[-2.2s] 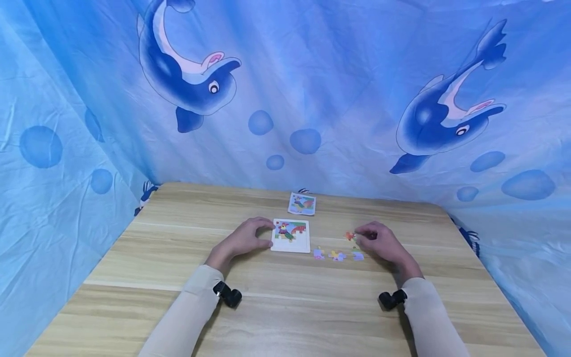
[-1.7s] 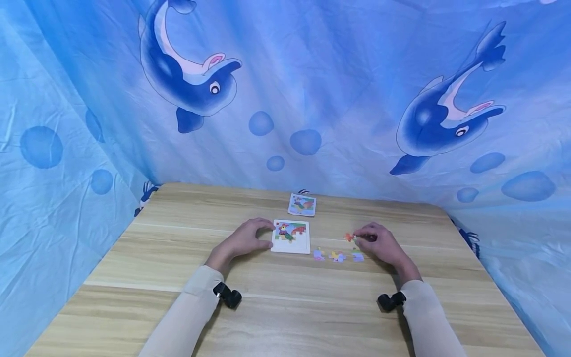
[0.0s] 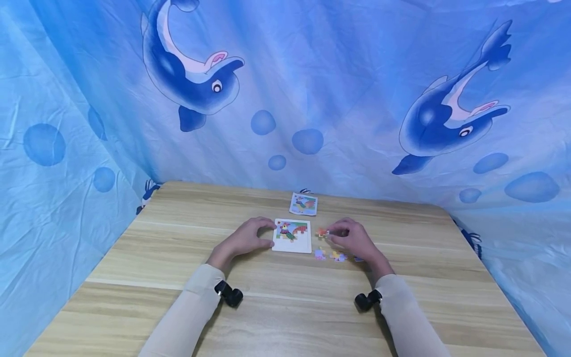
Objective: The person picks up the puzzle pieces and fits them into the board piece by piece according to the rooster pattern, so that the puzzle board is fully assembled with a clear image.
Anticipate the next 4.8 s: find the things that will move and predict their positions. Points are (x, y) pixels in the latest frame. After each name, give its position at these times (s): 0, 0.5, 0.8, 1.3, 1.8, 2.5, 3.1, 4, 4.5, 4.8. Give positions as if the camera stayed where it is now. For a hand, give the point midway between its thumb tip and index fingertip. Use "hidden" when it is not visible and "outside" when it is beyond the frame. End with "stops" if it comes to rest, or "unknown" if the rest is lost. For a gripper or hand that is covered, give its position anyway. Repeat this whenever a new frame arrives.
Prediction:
orange-red puzzle piece: (321, 234) (304, 233) stops
right hand: (324, 236) (307, 236) (303, 236) (301, 237) (301, 236) (294, 235) stops

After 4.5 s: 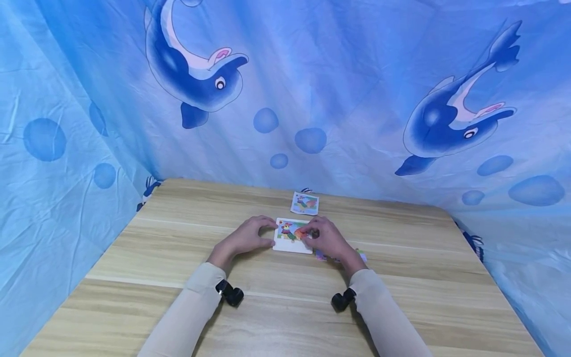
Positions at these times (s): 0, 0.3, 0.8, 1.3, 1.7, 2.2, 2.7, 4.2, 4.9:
purple corner puzzle piece: (320, 255) (320, 255) (320, 255) (320, 255) (320, 255) (321, 254) (321, 253) (301, 241) (284, 241)
right hand: (295, 238) (295, 236) (295, 236) (303, 235) (319, 246) (321, 256) (321, 258) (301, 243) (283, 243)

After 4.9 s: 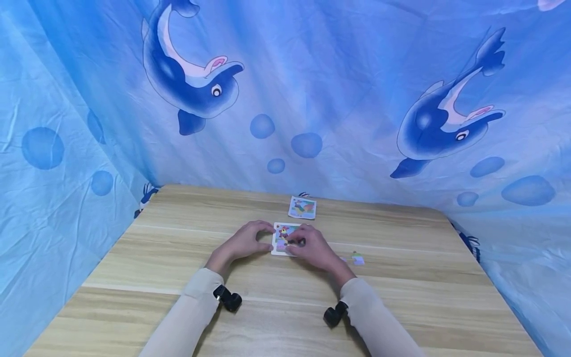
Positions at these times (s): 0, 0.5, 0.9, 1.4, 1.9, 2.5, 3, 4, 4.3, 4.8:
right hand: (281, 247) (279, 249) (278, 249) (275, 248) (275, 248) (287, 245) (326, 252) (337, 263) (337, 263) (333, 258)

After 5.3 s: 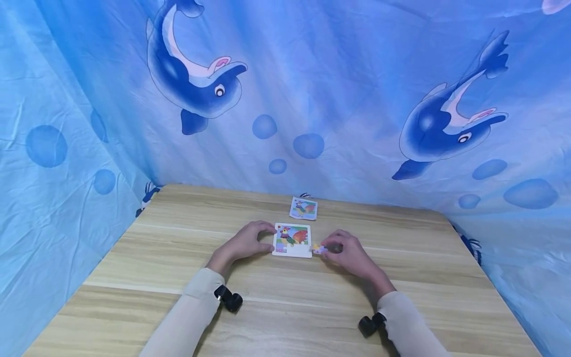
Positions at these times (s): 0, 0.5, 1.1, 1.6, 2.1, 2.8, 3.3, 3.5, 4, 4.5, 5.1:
yellow and purple puzzle piece: (319, 249) (298, 245) (292, 246) stops
right hand: (316, 252) (297, 248) (290, 249) (289, 249) (284, 249) (286, 250) (326, 252) (346, 255) (357, 261) stops

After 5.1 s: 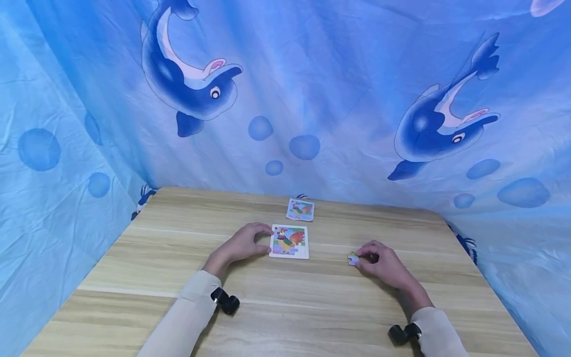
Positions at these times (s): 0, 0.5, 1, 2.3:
green and purple puzzle piece: (353, 260) (336, 252) (312, 248) (300, 249)
right hand: (351, 262) (335, 254) (311, 250) (297, 252)

